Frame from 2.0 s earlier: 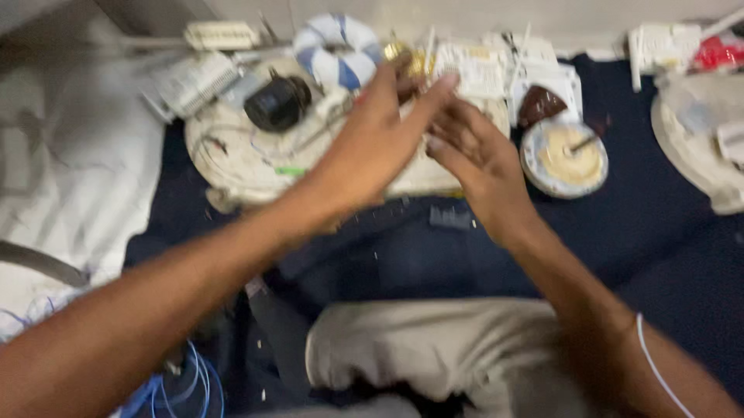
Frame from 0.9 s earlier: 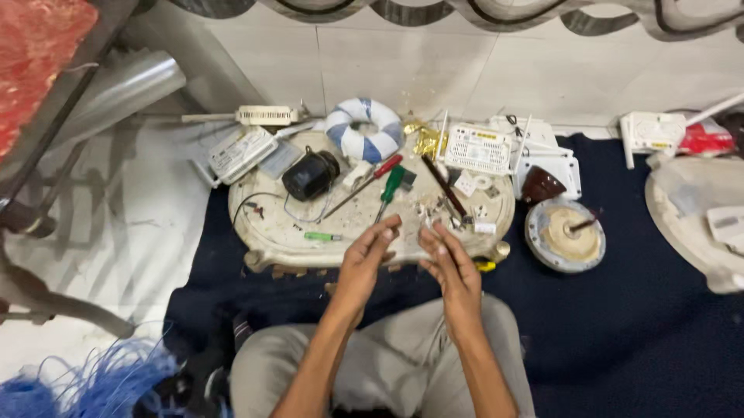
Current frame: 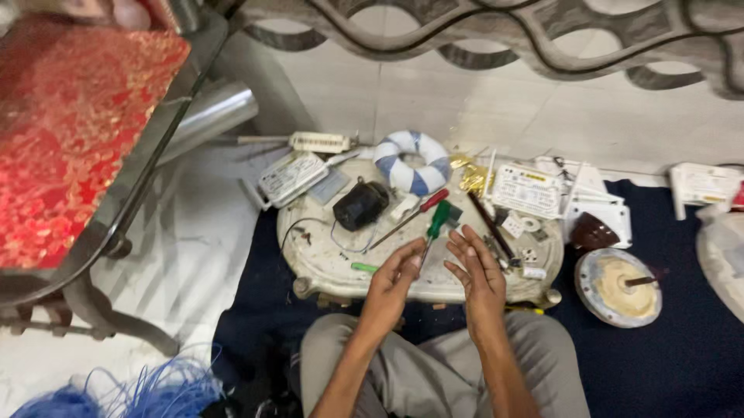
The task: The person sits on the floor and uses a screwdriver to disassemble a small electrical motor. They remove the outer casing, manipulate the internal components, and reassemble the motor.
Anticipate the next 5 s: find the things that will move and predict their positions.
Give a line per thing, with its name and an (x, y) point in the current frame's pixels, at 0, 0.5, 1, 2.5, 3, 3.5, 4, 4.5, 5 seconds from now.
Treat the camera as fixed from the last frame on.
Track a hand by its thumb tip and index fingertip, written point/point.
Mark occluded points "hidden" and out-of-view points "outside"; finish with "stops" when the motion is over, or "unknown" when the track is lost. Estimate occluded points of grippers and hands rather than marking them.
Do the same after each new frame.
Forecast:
small light-green screwdriver: (367, 268) (367, 268) (367, 268) (367, 268) (345, 199) (342, 189) (349, 189) (346, 188) (308, 175)
left hand: (415, 252)/(420, 234) (411, 250)/(416, 231) (433, 251)/(437, 233) (364, 208)/(367, 198) (359, 230)/(360, 217) (365, 237)/(367, 230) (379, 251)/(378, 242) (379, 250)/(375, 243) (356, 232)/(347, 224)
right hand: (466, 242)/(461, 221) (454, 260)/(439, 244) (476, 245)/(468, 233) (424, 223)/(428, 207) (370, 272)/(371, 262) (401, 234)/(397, 232) (397, 219)/(389, 212) (401, 221)/(392, 216) (306, 249)/(340, 193)

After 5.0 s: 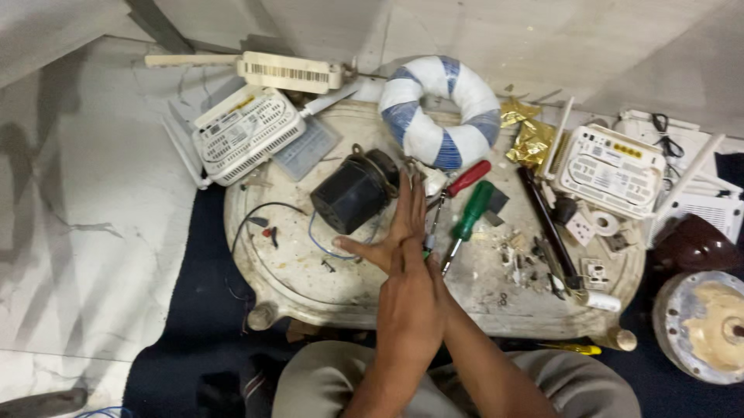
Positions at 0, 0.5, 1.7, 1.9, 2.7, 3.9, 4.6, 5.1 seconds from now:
small light-green screwdriver: (432, 235) (440, 218) (464, 261) (470, 260) (423, 243) (387, 237) (353, 229) (313, 226)
black plastic motor casing: (351, 194) (364, 204) (503, 242) (505, 245) (490, 251) (442, 253) (407, 251) (366, 261)
small round metal motor: (381, 171) (395, 186) (504, 228) (506, 234) (516, 231) (505, 241) stops
white cylindrical capacitor: hidden hidden hidden hidden hidden (498, 256) (458, 262) (431, 266)
thin blue wire: (328, 248) (337, 252) (430, 254) (429, 255) (471, 304) hidden (443, 239) (426, 257)
left hand: (435, 263)/(419, 240) (433, 252)/(417, 230) (485, 281)/(473, 252) (491, 276)/(473, 240) (440, 256)/(435, 250) (435, 240)/(396, 247) (397, 235)/(357, 236) (330, 241)/(318, 231)
right hand: (342, 245)/(405, 176) (359, 222)/(403, 175) (493, 253)/(512, 222) (504, 252)/(525, 225) (470, 275)/(534, 234) (425, 292)/(454, 267) (426, 290)/(419, 261) (421, 284)/(415, 267)

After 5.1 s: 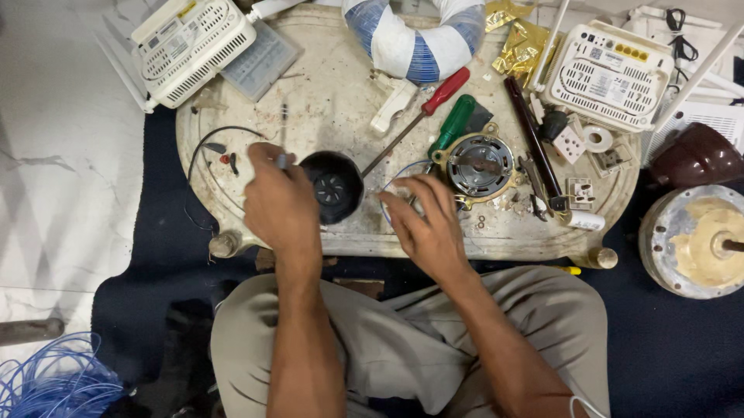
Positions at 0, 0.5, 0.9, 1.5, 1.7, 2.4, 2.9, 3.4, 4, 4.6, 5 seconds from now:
small light-green screwdriver: (282, 153) (400, 173) (397, 182) (324, 157) (303, 133) (349, 149) (431, 172) (416, 176) (401, 176) (395, 175) hidden
black plastic motor casing: (329, 187) (320, 177) (320, 177) (279, 153) (257, 150) (265, 145) stops
small round metal motor: (479, 166) (479, 166) (479, 166) (479, 166) (479, 166) (479, 166) (482, 158) (472, 160) (477, 173) (468, 175) (467, 181)
white cylindrical capacitor: (401, 192) (423, 193) (438, 194) (354, 174) (347, 169) (322, 150) stops
thin blue wire: (393, 180) (410, 233) (406, 223) (398, 203) (393, 216) (385, 196) (376, 220) stops
left hand: (288, 164)/(274, 154) (402, 185)/(392, 172) (418, 187)/(408, 176) (335, 157)/(321, 148) (315, 147)/(300, 139) (350, 160)/(343, 142) (441, 177)/(437, 170) (425, 189)/(426, 176) (421, 186)/(414, 173) (392, 195)/(381, 187) (431, 180)/(433, 158)
right hand: (390, 210)/(383, 193) (431, 210)/(421, 187) (418, 209)/(431, 186) (401, 234)/(396, 203) (393, 234)/(387, 207) (410, 207)/(414, 192) (444, 184)/(521, 147) (436, 186)/(498, 148) (435, 207)/(495, 157) (443, 192)/(468, 172) (431, 205)/(472, 172)

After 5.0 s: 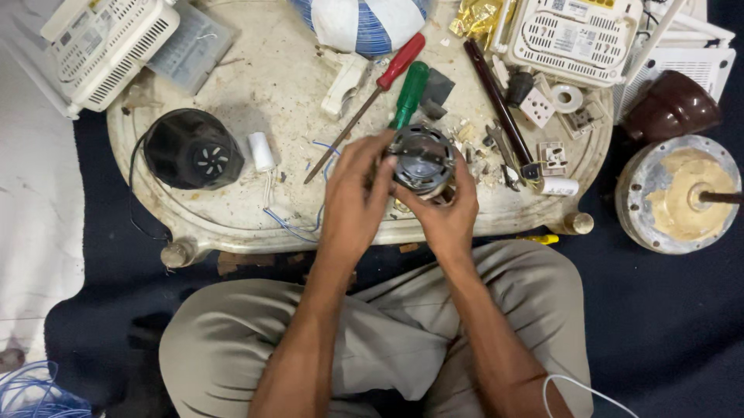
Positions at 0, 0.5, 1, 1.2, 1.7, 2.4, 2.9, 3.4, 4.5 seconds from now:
small round metal motor: (421, 160) (413, 171) (405, 172) (406, 159) (417, 163) (414, 162) stops
left hand: (387, 162)/(387, 137) (390, 169)/(392, 154) (384, 171)/(384, 161) (387, 156)/(384, 147) (369, 149)/(368, 141) (379, 146)/(384, 169) stops
right hand: (394, 187)/(436, 147) (387, 195)/(436, 138) (382, 189)/(414, 142) (385, 179)/(420, 125) (393, 177)/(415, 143) (401, 159)/(409, 147) (392, 163)/(408, 150) stops

